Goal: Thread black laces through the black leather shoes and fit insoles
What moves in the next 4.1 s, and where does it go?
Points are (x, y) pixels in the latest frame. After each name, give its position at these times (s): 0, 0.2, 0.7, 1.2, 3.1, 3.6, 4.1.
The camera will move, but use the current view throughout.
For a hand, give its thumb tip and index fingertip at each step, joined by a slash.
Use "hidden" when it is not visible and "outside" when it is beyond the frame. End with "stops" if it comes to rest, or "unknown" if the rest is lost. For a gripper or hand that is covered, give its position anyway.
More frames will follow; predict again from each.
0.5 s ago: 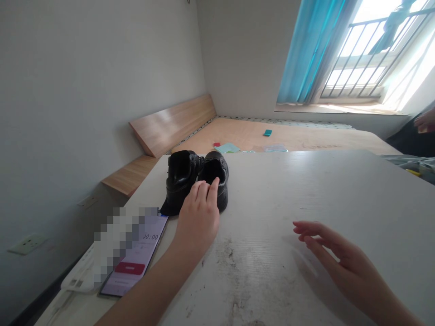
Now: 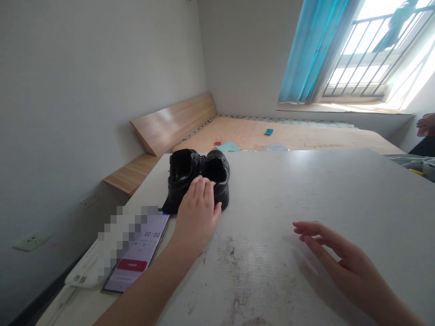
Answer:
black leather shoe: (217, 177) (216, 178) (216, 164) (281, 198) (321, 227) hidden hidden
black leather shoe: (182, 177) (182, 177) (182, 177) (182, 177) (185, 177) (156, 155) (161, 171)
left hand: (217, 201)/(216, 185) (218, 202)/(216, 189) (203, 178)/(198, 174) (276, 258)/(279, 249) (188, 187)/(182, 182) (158, 166)/(148, 164) (160, 187)/(153, 172)
right hand: (306, 240)/(295, 228) (305, 238)/(294, 229) (302, 238)/(292, 229) (309, 215)/(304, 179) (338, 218)/(326, 209) unknown

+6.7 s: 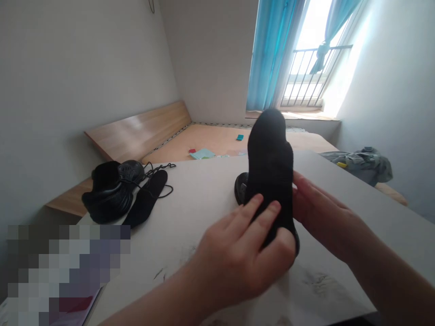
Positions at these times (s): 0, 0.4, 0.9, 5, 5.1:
black leather shoe: (241, 188) (273, 229) (272, 231) (268, 224) (269, 224)
black insole: (271, 179) (299, 200) (316, 232) hidden hidden
left hand: (278, 244)/(287, 242) (261, 206)/(261, 189) (245, 181)/(244, 187) (253, 182)/(250, 187) (253, 182)/(250, 187)
right hand: (295, 176)/(270, 167) (299, 191)/(286, 182) (307, 213)/(294, 194) (295, 234)/(294, 249) (292, 234)/(291, 248)

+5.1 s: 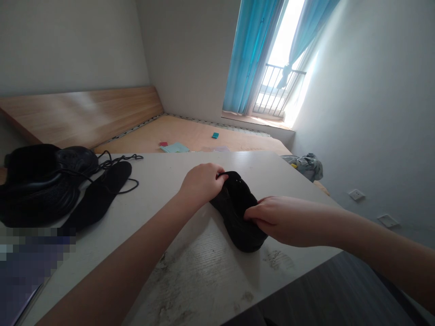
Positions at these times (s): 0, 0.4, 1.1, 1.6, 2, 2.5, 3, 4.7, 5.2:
black leather shoe: (239, 213) (241, 216) (242, 213) (240, 213) (248, 219) (249, 224) (242, 212) (222, 211) (222, 211)
black shoelace: (132, 184) (132, 184) (132, 184) (132, 184) (132, 184) (132, 184) hidden (239, 141) (222, 128)
left hand: (227, 176)/(224, 180) (226, 176)/(225, 180) (229, 176)/(226, 178) (232, 177)/(228, 182) (234, 190)/(234, 190) (236, 188)/(237, 187) (179, 170)/(176, 153) (219, 155)/(220, 161) (163, 117)/(162, 125)
right hand: (257, 219)/(257, 232) (250, 218)/(250, 226) (254, 220)/(252, 231) (257, 252)/(258, 237) (248, 210)/(258, 208) (247, 183)/(244, 185) (244, 193)/(247, 196) (237, 159)/(226, 174) (277, 149)/(281, 150)

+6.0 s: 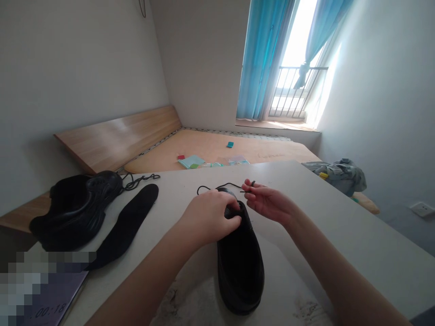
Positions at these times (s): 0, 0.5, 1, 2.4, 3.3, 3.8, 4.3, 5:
black shoelace: (224, 185) (219, 187) (211, 190) (208, 186) (237, 194) (214, 195) (207, 183) (209, 204)
left hand: (241, 221)/(242, 214) (236, 201)/(239, 201) (243, 204)/(238, 219) (240, 206)/(239, 210) (236, 185)/(235, 197) (204, 160)/(197, 178) (202, 170)/(196, 181) (209, 207)/(202, 215)
right hand: (249, 191)/(246, 184) (246, 203)/(243, 194) (245, 191)/(241, 189) (244, 201)/(247, 208) (252, 193)/(257, 199) (228, 186)/(227, 193) (224, 189)/(224, 193) (216, 206)/(237, 212)

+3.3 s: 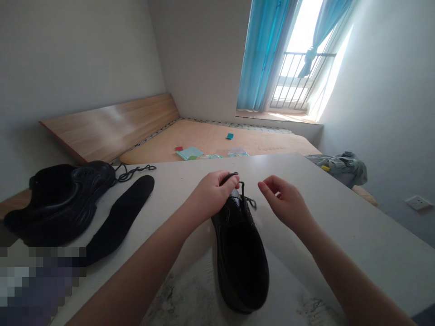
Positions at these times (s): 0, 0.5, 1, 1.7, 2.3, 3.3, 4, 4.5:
black shoelace: (241, 187) (216, 187) (207, 174) (208, 197) (215, 200) (231, 197) (224, 186) (225, 181)
left hand: (239, 177)/(238, 190) (203, 147)/(195, 169) (201, 160)/(194, 172) (208, 201)/(201, 209) (213, 203)/(202, 208) (224, 190)/(221, 198) (230, 172)/(230, 180) (230, 160)/(232, 163)
right hand: (256, 186)/(260, 193) (231, 178)/(229, 186) (226, 182)/(226, 185) (216, 200)/(239, 206) (223, 204)/(217, 205) (219, 191)/(229, 192) (228, 171)/(217, 169) (225, 163)/(217, 179)

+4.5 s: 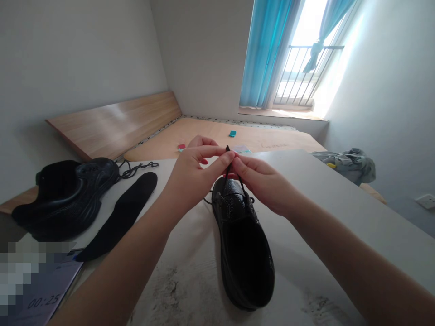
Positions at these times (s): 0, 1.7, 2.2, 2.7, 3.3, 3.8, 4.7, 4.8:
black shoelace: (229, 177) hidden (277, 132) (274, 126) (237, 189) (229, 194) (232, 192) (232, 192)
left hand: (234, 155)/(236, 158) (227, 180)/(237, 181) (254, 177)/(245, 167) (253, 151)/(261, 172) (161, 102)/(166, 119) unknown

